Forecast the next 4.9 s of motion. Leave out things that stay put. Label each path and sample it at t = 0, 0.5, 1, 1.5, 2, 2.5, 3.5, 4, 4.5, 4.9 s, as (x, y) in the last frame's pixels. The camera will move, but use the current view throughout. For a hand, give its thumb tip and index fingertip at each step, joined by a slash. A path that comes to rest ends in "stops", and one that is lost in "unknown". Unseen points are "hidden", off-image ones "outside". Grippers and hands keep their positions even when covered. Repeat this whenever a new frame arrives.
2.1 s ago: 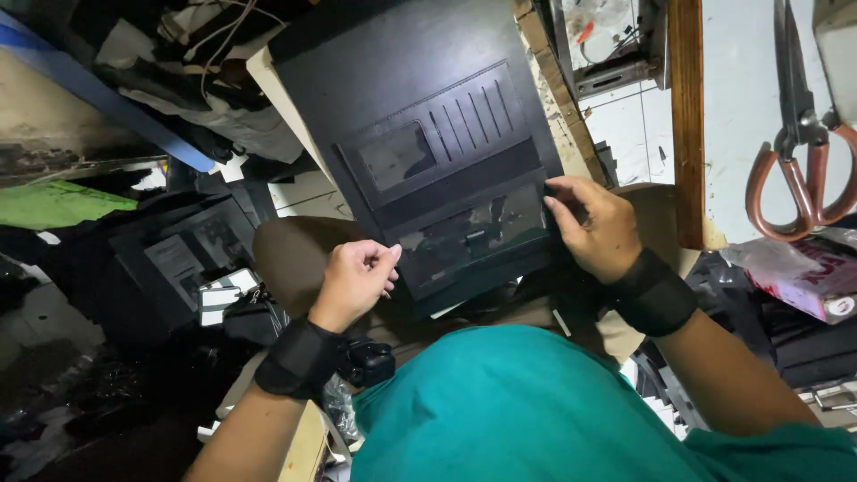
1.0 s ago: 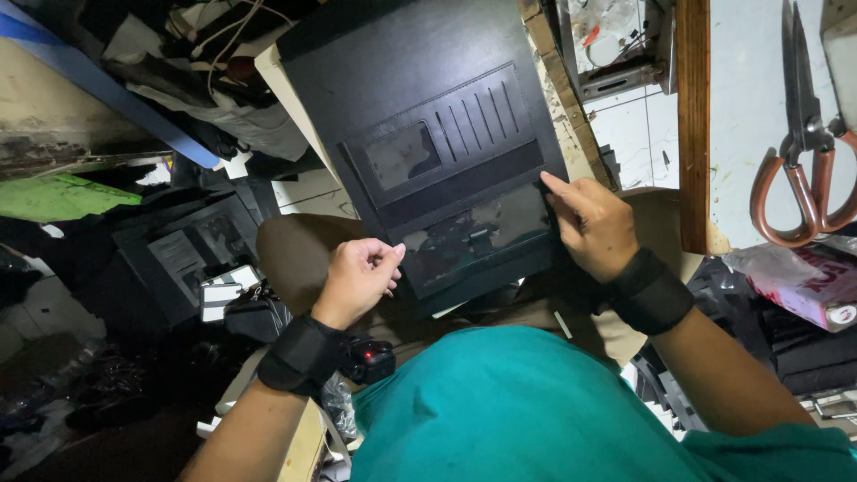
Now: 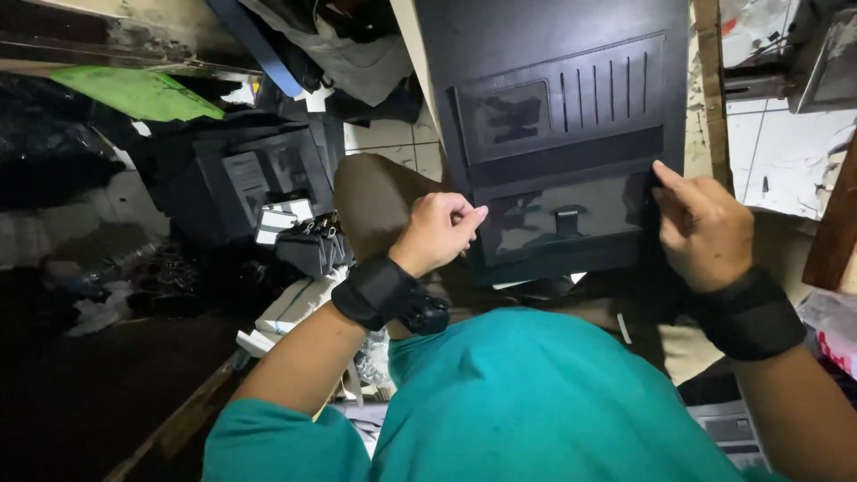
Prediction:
clear plastic pocket sheet: (566, 218) (568, 214) (562, 214) (562, 209) (571, 199) (568, 196) (588, 182) stops
black-handled hammer: hidden hidden hidden hidden hidden hidden hidden hidden outside (710, 195)
left hand: (486, 210)/(472, 232) (487, 209)/(467, 228) (491, 218)/(465, 211) (488, 221)/(487, 190) (494, 231)/(487, 180) (492, 236)/(486, 172) (511, 249)/(538, 236) (564, 184)/(589, 173) (564, 208)/(593, 195) (585, 199)/(620, 192)
right hand: (664, 198)/(657, 165) (664, 201)/(655, 163) (661, 201)/(651, 172) (667, 206)/(649, 157) (653, 206)/(659, 162) (639, 218)/(660, 157) (849, 277)/(835, 250) unknown

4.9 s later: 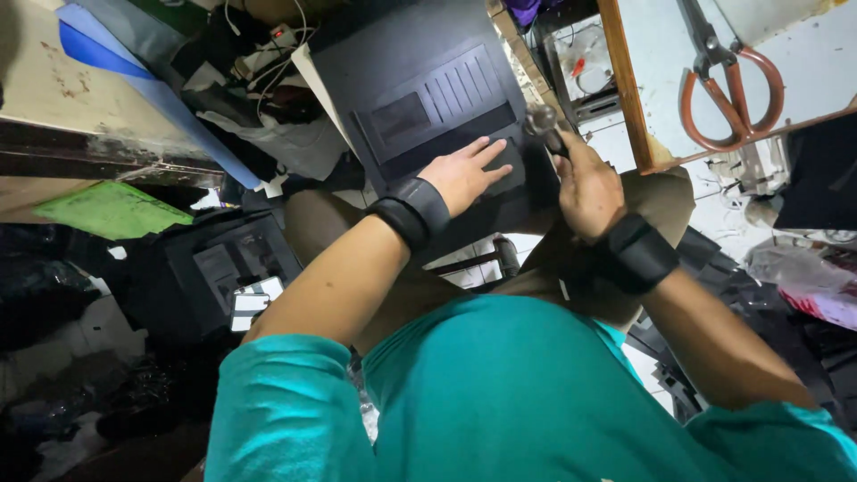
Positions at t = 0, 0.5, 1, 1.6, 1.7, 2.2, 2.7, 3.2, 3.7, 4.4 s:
black-handled hammer: (553, 141) (543, 144) (552, 178) (519, 199) (512, 202) (483, 209) (455, 224) (419, 216) (393, 187) (415, 227)
left hand: (482, 183)/(506, 170) (471, 201)/(504, 169) (475, 196)/(505, 166) (459, 187)/(499, 160) (452, 181)/(480, 163) (420, 177)/(435, 174) (414, 192)/(433, 167) (402, 270)/(401, 253) (416, 277)/(421, 234) (375, 212)/(368, 210)
right hand: (554, 155)/(555, 126) (548, 160)/(546, 126) (565, 199)/(556, 166) (542, 220)/(524, 188) (534, 221)/(517, 190) (511, 224)/(483, 196) (476, 237)/(449, 213) (440, 223)/(414, 200) (412, 199)/(391, 173) (436, 233)/(409, 214)

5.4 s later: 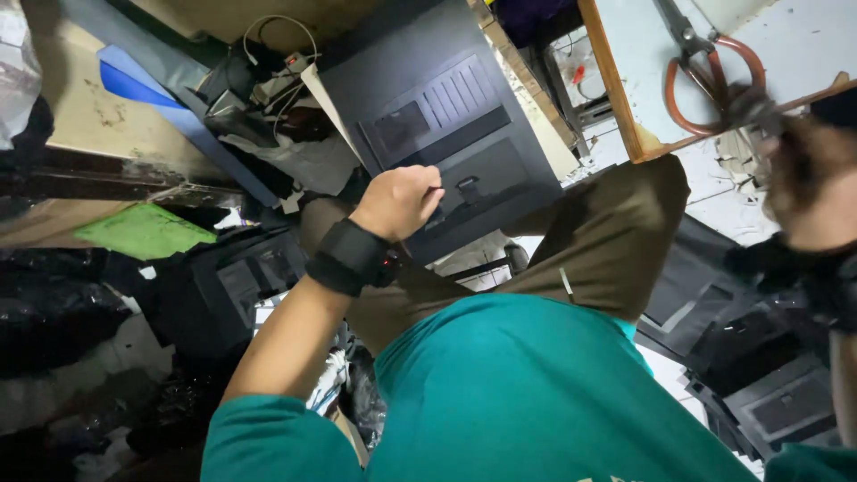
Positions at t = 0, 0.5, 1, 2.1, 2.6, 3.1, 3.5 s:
black leather organizer panel with card slots and loop: (435, 118) (435, 118) (420, 106) hidden hidden (186, 349) (181, 335)
clear plastic pocket sheet: (473, 179) (473, 179) (457, 169) hidden hidden hidden hidden
left hand: (438, 193)/(427, 194) (475, 233)/(478, 181) (481, 210)/(481, 187) unknown

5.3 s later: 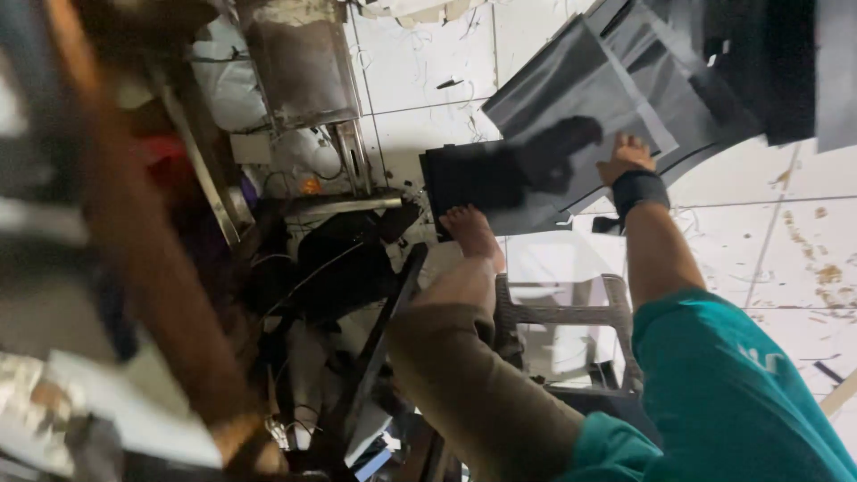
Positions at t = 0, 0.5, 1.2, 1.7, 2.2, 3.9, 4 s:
black leather organizer panel with card slots and fabric flap: (656, 87) (656, 87) (700, 134) (560, 156) outside outside outside
right hand: (609, 149)/(619, 136) (603, 145)/(649, 97) (630, 173)/(643, 167) (636, 106)/(632, 95) outside/(336, 452) (267, 440)/(230, 417) (267, 441)/(229, 416)

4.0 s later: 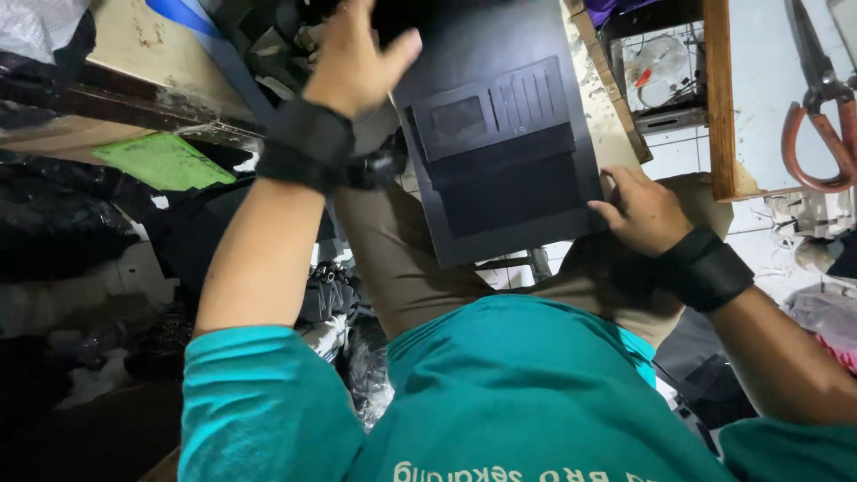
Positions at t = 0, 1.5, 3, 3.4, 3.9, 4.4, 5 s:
large scissors with red-brown handles: (825, 94) (635, 220) (494, 217) (486, 211) (773, 154) (838, 102) outside
black leather organizer panel with card slots and fabric flap: (493, 120) (491, 130) (491, 130) (491, 130) (491, 130) (481, 132) (459, 120)
left hand: (429, 57)/outside (564, 152)/(562, 146) (431, 196)/(424, 190) (437, 192)/(429, 188) (419, 140)/(418, 115) (458, 134)/(450, 101) (419, 124)/(408, 131)
right hand: (595, 206)/(604, 170) (632, 252)/(643, 211) (516, 236)/(495, 204) (514, 232)/(494, 204) (744, 189)/(757, 177) (810, 159)/(844, 100) (809, 131)/(837, 87)

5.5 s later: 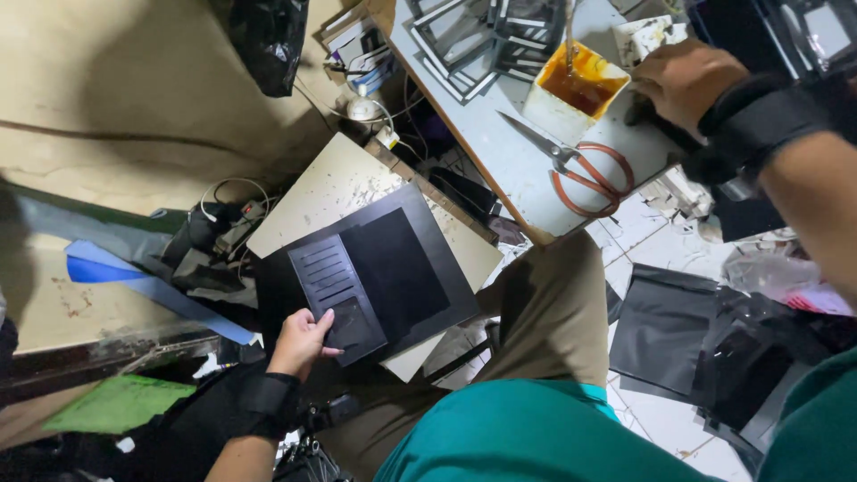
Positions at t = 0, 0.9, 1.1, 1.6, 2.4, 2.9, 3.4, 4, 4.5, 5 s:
small glue applicator stick: hidden hidden hidden (604, 75) (627, 75) (552, 161) (427, 200) (420, 191) (426, 209) (452, 263)
left hand: (331, 311)/(316, 329) (354, 309)/(345, 296) (387, 297)/(396, 268) (402, 280)/(442, 262) (414, 283)/(443, 263) (418, 277)/(423, 272) stops
right hand: (641, 84)/(635, 72) (657, 49)/(648, 40) (645, 47)/(632, 39) (613, 69)/(602, 64) (634, 54)/(622, 50) (562, 138)/(552, 127) (429, 192)/(424, 197) (421, 179)/(417, 181) (442, 200)/(434, 208) (465, 260)/(458, 262)

